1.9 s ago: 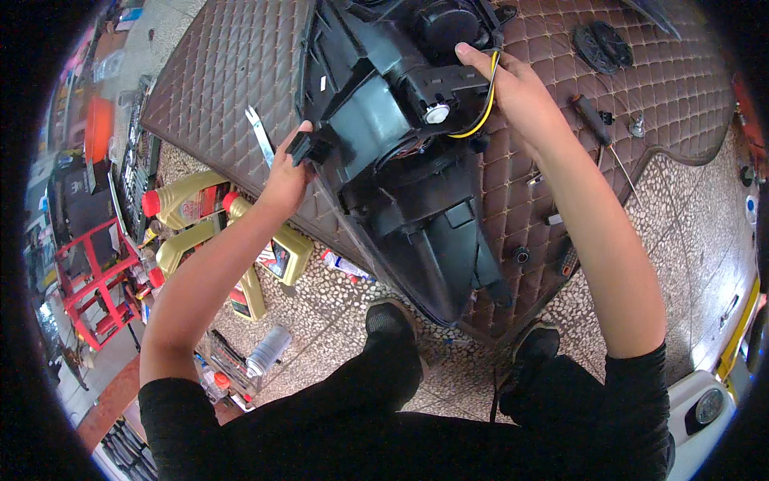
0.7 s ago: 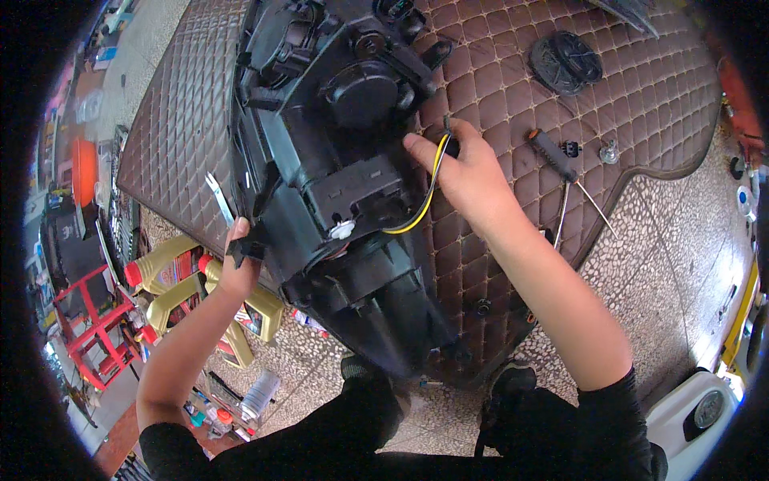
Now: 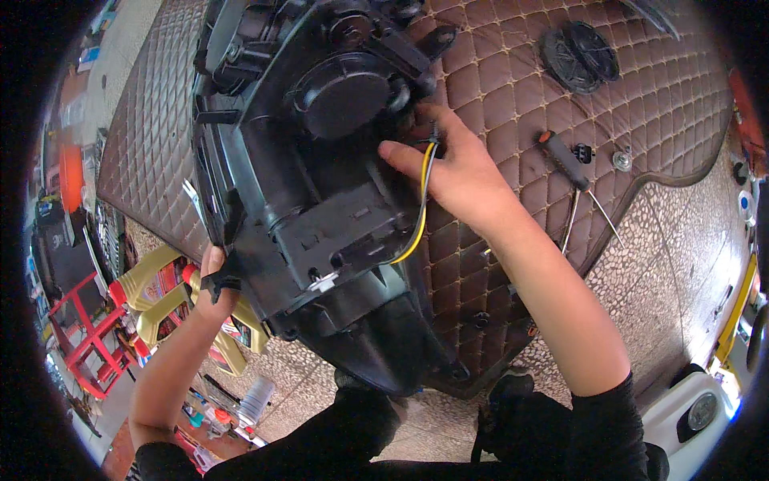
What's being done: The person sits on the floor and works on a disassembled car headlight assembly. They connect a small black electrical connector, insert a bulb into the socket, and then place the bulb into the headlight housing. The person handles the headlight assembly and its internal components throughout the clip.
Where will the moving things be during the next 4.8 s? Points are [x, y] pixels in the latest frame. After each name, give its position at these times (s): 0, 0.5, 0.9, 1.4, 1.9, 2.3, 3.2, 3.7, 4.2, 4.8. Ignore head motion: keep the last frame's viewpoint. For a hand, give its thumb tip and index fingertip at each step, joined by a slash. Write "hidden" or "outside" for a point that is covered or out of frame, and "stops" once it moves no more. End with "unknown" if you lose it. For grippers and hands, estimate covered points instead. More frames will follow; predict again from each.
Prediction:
black car headlight assembly: [315, 198] [308, 193] [300, 196] [327, 187] [327, 189] [322, 184] [314, 198] [314, 178] [303, 167] [306, 180]
yellow and black wires with connector: [423, 214] [422, 224] [415, 226] [429, 186] [424, 183] [429, 178] [453, 250] stops
left hand: [213, 246]/[237, 229] [205, 251]/[231, 235] [210, 253]/[226, 235] [208, 234]/[237, 219] [230, 220]/[240, 215] [215, 230]/[247, 212] [213, 239]/[234, 214] [217, 234]/[235, 214] [219, 235]/[238, 217] [224, 238]/[241, 215]
right hand: [386, 153]/[418, 121] [382, 153]/[422, 118] [383, 155]/[425, 119] [390, 141]/[418, 111] [423, 169]/[450, 149] [462, 174]/[486, 159] [357, 234]/[370, 233] [355, 234]/[361, 228] [354, 228]/[356, 227] [329, 245]/[335, 237]

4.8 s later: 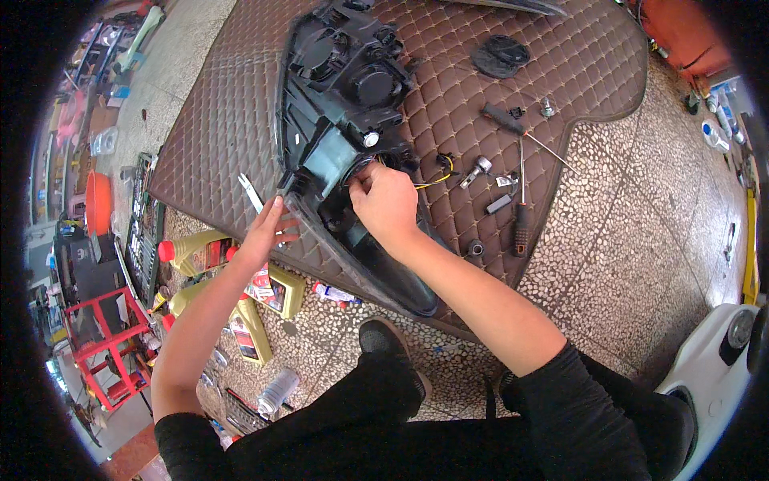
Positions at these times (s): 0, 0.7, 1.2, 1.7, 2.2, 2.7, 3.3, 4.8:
black car headlight assembly: [340, 154] [348, 157] [361, 156] [366, 144] [379, 131] [398, 124] [263, 188] [242, 192]
left hand: [278, 198]/[286, 197] [284, 194]/[289, 192] [285, 198]/[311, 202] [312, 203]/[354, 192] [334, 201]/[367, 194] [348, 190]/[384, 185] unknown
right hand: [357, 183]/[360, 181] [365, 177]/[369, 182] [426, 101]/[439, 106] [363, 68]/[394, 80] [402, 97]/[431, 111] [422, 98]/[442, 103] [251, 61]/[279, 70] [291, 136]/[313, 165]

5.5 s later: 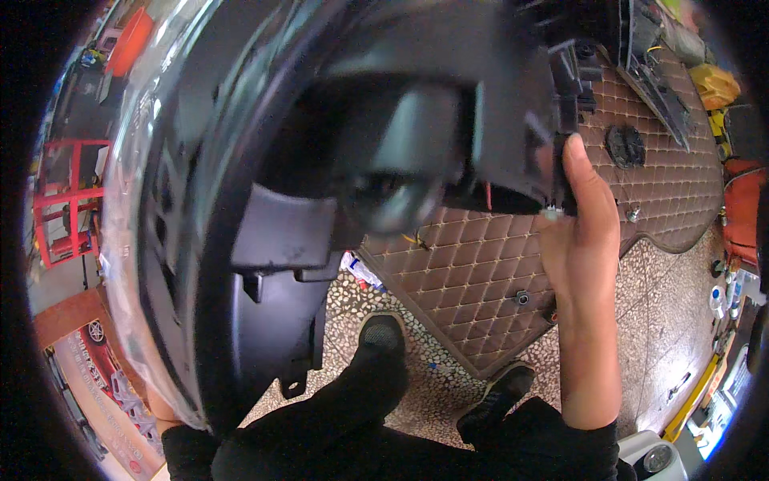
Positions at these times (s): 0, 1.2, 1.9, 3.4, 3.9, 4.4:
black car headlight assembly: [348, 144] [375, 131] [311, 130] [442, 198] [431, 188] [436, 194]
yellow and black wires with connector: [412, 239] [412, 239] [412, 239] [412, 239] [412, 239] [566, 289]
right hand: [577, 142]/[533, 132] [531, 132]/[492, 161] [501, 35]/[486, 77] [544, 216]/[540, 202] [505, 279]/[503, 247] [544, 272]/[538, 275]

